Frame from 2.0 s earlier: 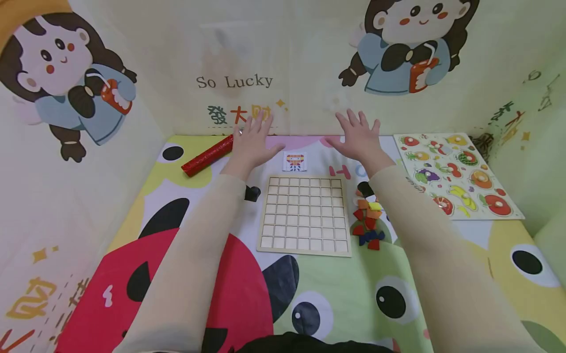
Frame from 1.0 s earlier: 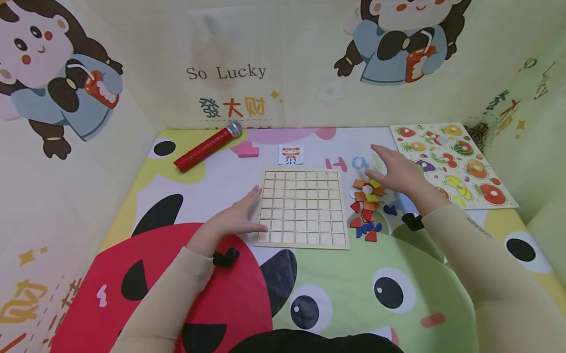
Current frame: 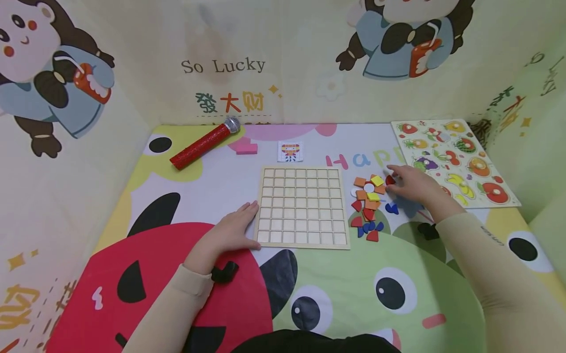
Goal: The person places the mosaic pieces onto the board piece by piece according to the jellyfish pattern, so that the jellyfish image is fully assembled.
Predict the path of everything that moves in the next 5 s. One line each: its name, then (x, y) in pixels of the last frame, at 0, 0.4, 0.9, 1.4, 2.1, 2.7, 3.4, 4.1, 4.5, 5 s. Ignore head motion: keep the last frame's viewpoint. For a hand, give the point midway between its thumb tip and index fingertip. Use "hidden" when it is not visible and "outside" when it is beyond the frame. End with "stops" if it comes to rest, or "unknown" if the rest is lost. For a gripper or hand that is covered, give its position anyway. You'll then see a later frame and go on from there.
red quarter-circle tile: (390, 180) (389, 181) (389, 181) (393, 180) (391, 176) (376, 171) (363, 170) (352, 175) (338, 174) (331, 175)
right hand: (388, 178) (391, 183) (390, 184) (392, 183) (389, 178) (372, 173) (360, 172) (349, 175) (335, 174) (327, 174)

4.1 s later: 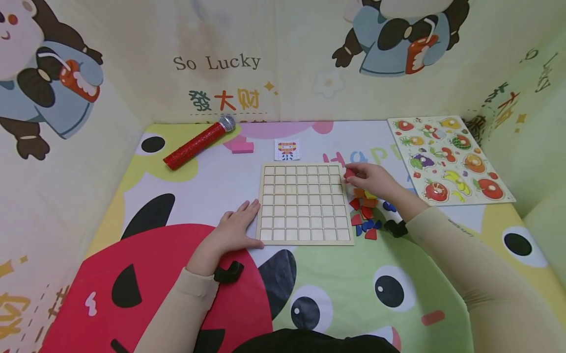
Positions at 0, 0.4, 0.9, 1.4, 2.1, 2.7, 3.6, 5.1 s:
red quarter-circle tile: (349, 174) (336, 173) (329, 173) (327, 174) (325, 178) stops
orange square tile: (357, 180) (357, 180) (357, 180) (357, 180) (357, 180) (357, 180) (357, 180) (336, 169)
right hand: (346, 173) (333, 173) (325, 172) (323, 175) (322, 178) (324, 178) (364, 176) (337, 170)

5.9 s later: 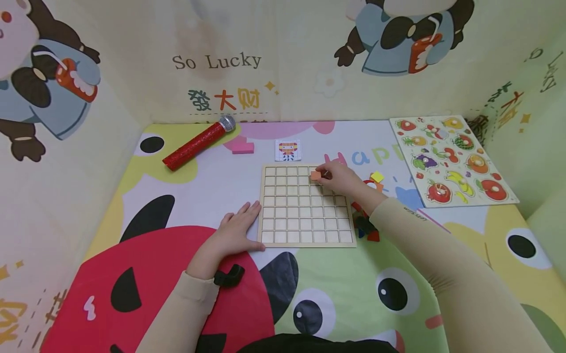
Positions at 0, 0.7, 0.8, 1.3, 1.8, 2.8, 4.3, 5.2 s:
orange square tile: (362, 194) (362, 194) (362, 194) (362, 194) (362, 194) (362, 193) (356, 185) (313, 170)
right hand: (316, 176) (316, 179) (316, 180) (316, 180) (342, 169) (364, 195) (355, 187) (312, 170)

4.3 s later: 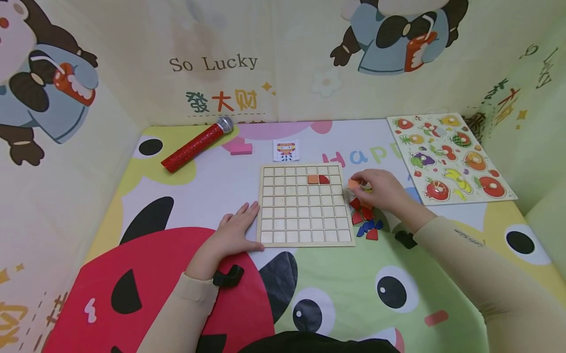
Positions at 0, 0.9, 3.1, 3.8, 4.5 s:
orange square tile: (354, 184) (310, 170) (302, 179) stops
right hand: (352, 186) (309, 170) (302, 179) (333, 169) (367, 189)

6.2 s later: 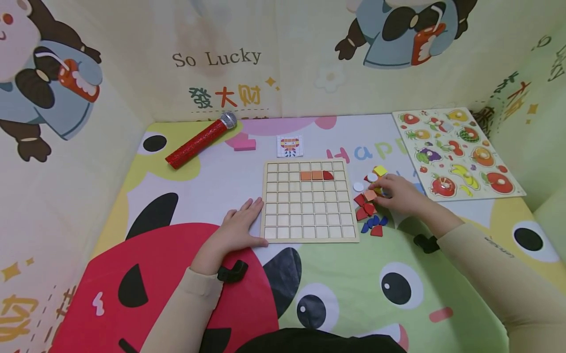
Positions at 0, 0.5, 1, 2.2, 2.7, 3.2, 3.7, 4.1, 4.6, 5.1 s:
orange square tile: (370, 195) (344, 176) (313, 169) (294, 175) stops
right hand: (373, 196) (347, 176) (315, 169) (297, 174) (296, 175) (296, 176) (298, 173) (341, 158) (383, 172) (378, 193)

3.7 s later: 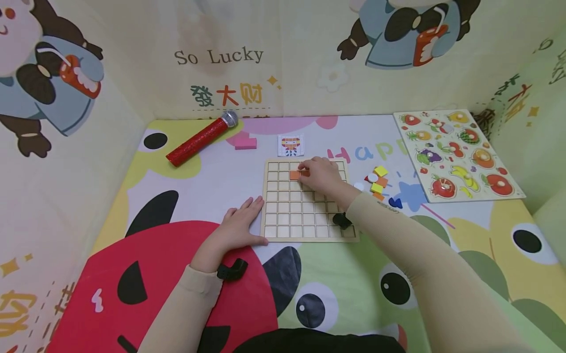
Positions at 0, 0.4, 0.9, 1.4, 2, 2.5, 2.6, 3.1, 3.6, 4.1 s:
red quarter-circle tile: (370, 209) (370, 209) (370, 209) (370, 209) (370, 209) (370, 208) (370, 208) (371, 209) (369, 204) (352, 185)
right hand: (299, 172) (342, 157) (384, 173) (378, 194) (370, 207) (370, 210) (369, 209) (372, 209) (371, 207) (356, 187)

